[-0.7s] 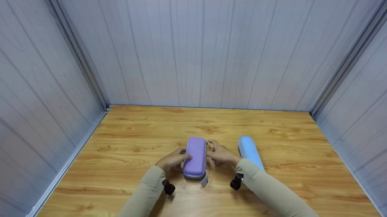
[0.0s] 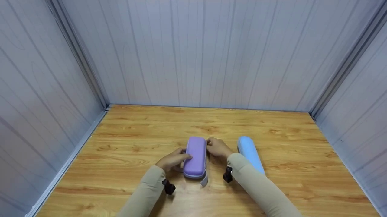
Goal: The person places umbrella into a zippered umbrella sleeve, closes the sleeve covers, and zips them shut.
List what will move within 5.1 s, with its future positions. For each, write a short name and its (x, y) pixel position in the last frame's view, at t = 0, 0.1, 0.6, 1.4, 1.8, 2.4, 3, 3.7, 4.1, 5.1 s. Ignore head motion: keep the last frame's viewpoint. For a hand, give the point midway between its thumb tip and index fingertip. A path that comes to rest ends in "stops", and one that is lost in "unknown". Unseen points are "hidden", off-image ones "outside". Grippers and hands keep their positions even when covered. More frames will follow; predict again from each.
right hand: (203, 144) (204, 143) (206, 142) (205, 138) (204, 136) (203, 135) (201, 134) (198, 133) (196, 133) (193, 133)

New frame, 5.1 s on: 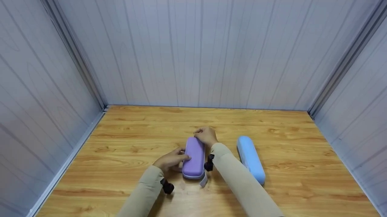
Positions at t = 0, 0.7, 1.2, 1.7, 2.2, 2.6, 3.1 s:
right hand: (192, 133) (191, 133) (191, 133) (192, 136) (197, 139) (198, 144) (196, 148)

